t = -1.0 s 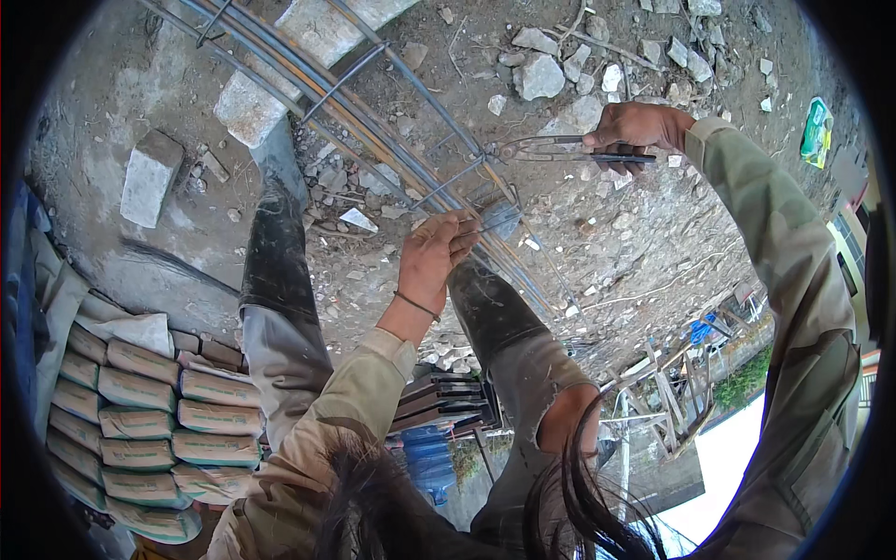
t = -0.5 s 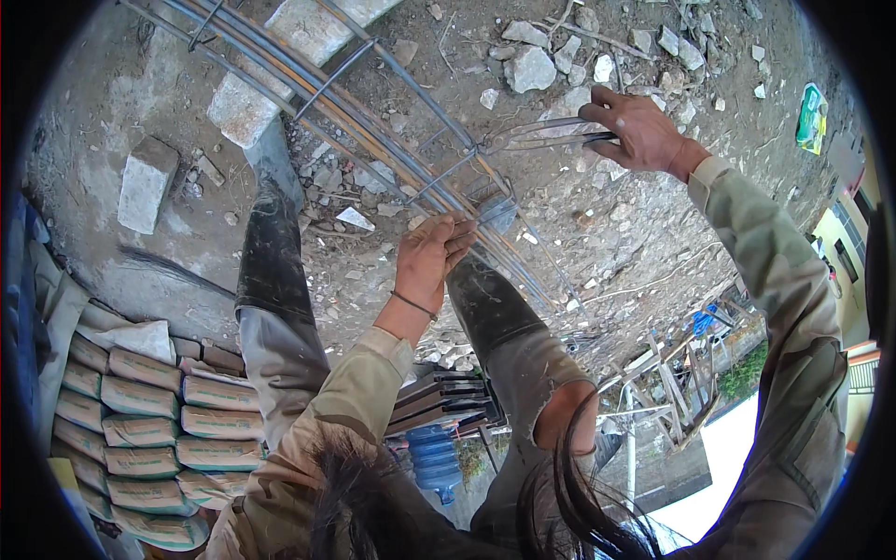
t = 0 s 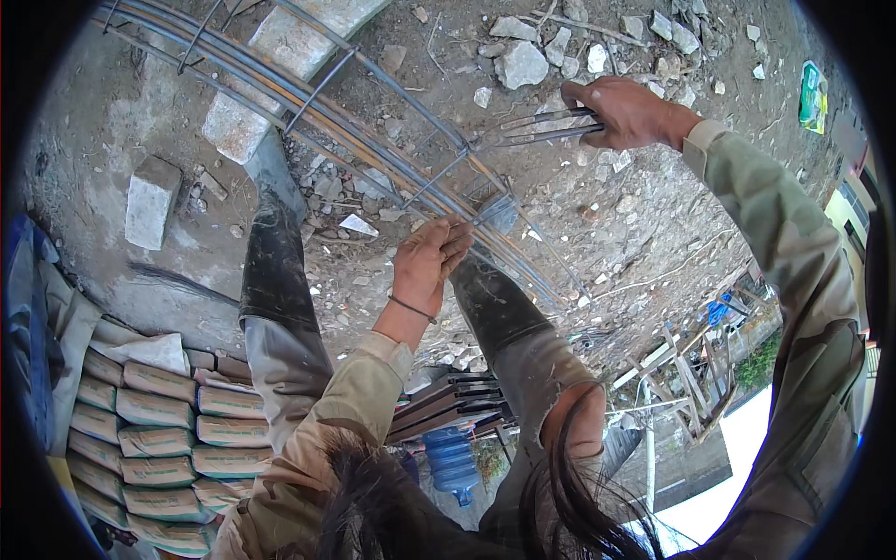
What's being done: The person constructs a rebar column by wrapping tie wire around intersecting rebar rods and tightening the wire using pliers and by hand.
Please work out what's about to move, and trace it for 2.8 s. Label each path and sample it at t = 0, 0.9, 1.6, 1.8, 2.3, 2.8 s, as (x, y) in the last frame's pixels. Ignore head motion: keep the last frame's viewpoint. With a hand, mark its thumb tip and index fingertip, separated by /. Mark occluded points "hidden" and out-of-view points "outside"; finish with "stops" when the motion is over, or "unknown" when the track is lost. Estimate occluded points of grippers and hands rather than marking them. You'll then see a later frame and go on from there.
long metal pliers: (538, 130) (474, 296) (522, 316) (508, 323) (380, 351) (414, 360)
left hand: (447, 221)/(460, 220) (469, 280)/(464, 240) (607, 205)/(593, 150) (526, 298)/(487, 259) (403, 375)/(382, 333) (443, 385)/(420, 348)
right hand: (584, 141)/(586, 114) (471, 338)/(471, 360) (497, 353)/(497, 335) (479, 372)/(472, 366) (466, 292)/(513, 260) (475, 245)/(528, 196)

